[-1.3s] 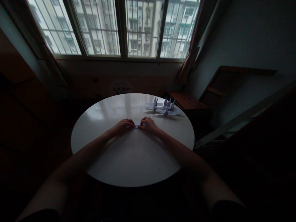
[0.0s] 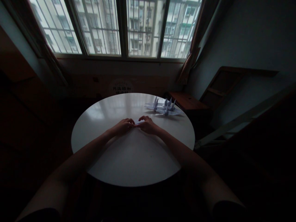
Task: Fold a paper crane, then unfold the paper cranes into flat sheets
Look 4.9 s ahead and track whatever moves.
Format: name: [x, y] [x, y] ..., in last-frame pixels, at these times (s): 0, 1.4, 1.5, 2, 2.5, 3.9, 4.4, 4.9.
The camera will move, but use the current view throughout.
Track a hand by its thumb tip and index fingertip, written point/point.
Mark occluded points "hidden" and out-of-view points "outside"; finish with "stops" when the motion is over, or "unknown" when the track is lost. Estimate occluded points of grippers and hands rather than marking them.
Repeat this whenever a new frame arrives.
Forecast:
partly folded pale lavender paper crane: [138, 125] [140, 124] [141, 125] [138, 129] [135, 130] [141, 126] [141, 126] hidden
right hand: [140, 128]/[135, 127] [148, 122]/[145, 124] [148, 120]/[145, 122] [139, 129]/[137, 128] [139, 130]/[135, 130] unknown

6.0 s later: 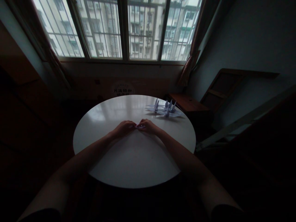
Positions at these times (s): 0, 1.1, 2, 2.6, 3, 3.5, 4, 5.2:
left hand: [136, 128]/[137, 128] [134, 127]/[137, 128] [133, 126]/[136, 127] [133, 128]/[137, 127] [132, 128]/[134, 128] [131, 128]/[131, 130] [133, 130]/[135, 129] [135, 129]/[137, 125]
right hand: [139, 130]/[136, 128] [141, 125]/[141, 124] [145, 124]/[141, 124] [143, 127]/[135, 125] [146, 123]/[141, 122] [144, 121]/[142, 120] [138, 128]/[137, 128] [137, 129]/[136, 129]

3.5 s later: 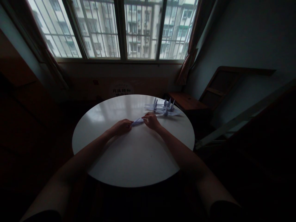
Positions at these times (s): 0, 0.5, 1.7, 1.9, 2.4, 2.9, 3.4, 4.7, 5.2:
partly folded pale lavender paper crane: [138, 122] [135, 126] [134, 126] [135, 127] [135, 128] [133, 121] [135, 120] [136, 123] [134, 125]
left hand: [130, 128]/[130, 130] [133, 129]/[134, 129] [134, 128]/[136, 125] [135, 130]/[136, 125] [135, 129]/[137, 127] [133, 122]/[131, 117] [135, 121]/[132, 122] stops
right hand: [143, 120]/[141, 120] [138, 127]/[136, 128] [136, 128]/[135, 129] [136, 129]/[135, 129] [136, 130]/[135, 129] [137, 123]/[137, 123] [136, 120]/[139, 119] [135, 120]/[138, 122] [135, 122]/[137, 118]

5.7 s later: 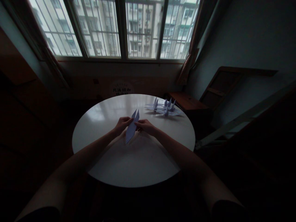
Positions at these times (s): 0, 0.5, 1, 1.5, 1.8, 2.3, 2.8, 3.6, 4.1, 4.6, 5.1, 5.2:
left hand: [135, 119]/[133, 123] [137, 122]/[137, 120] [137, 124]/[136, 123] [135, 129]/[136, 128] [136, 128]/[135, 130] [137, 127]/[135, 129] [136, 125]/[132, 130] [135, 126]/[135, 127] [135, 126]/[135, 129] [135, 124]/[135, 127] [135, 122]/[133, 126] [135, 122]/[133, 126]
right hand: [133, 123]/[135, 127] [135, 121]/[136, 126] [136, 121]/[138, 120] [139, 123]/[140, 123] [139, 123]/[140, 123] [136, 123]/[140, 124] [136, 123]/[140, 124] [137, 125]/[140, 124] [137, 124]/[141, 122] [139, 121]/[140, 119] [141, 114]/[142, 116] [138, 118]/[140, 119]

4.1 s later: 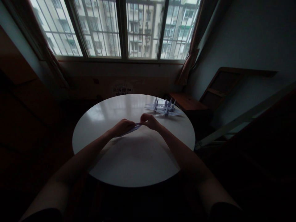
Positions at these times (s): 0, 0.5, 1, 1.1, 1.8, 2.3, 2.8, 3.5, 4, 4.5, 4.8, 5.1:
left hand: [135, 126]/[135, 129] [136, 124]/[135, 127] [135, 122]/[133, 126] [135, 122]/[133, 126] [136, 126]/[134, 125] [136, 123]/[134, 122] [136, 124]/[133, 124] [136, 125]/[135, 124] [136, 124]/[134, 126] [137, 124]/[135, 124] stops
right hand: [138, 124]/[141, 122] [139, 121]/[140, 119] [141, 114]/[142, 116] [138, 118]/[140, 119] [138, 117]/[141, 118] [136, 119]/[139, 120] [139, 116]/[141, 116] [139, 117]/[141, 120] [139, 116]/[140, 118] [138, 118]/[141, 120] [139, 117]/[142, 119] [142, 114]/[144, 117]

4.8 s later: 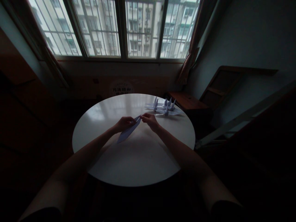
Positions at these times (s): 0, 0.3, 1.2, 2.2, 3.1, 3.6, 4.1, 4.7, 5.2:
partly folded pale lavender paper crane: [129, 129] [130, 130] [136, 123] [135, 123] [134, 123] [134, 125] [134, 130] [135, 132] [136, 126]
left hand: [136, 124]/[135, 124] [137, 124]/[135, 123] [134, 121]/[135, 119] [134, 121]/[135, 118] [135, 120]/[132, 122] [134, 119]/[132, 117] [133, 116]/[130, 123] [130, 114]/[133, 118] [136, 124]/[134, 127]
right hand: [139, 116]/[141, 118] [141, 114]/[143, 116] [137, 120]/[139, 122] [138, 118]/[138, 118] [135, 120]/[139, 120] [135, 121]/[137, 122] [134, 126]/[137, 126] [133, 128]/[137, 129] [135, 122]/[138, 124]

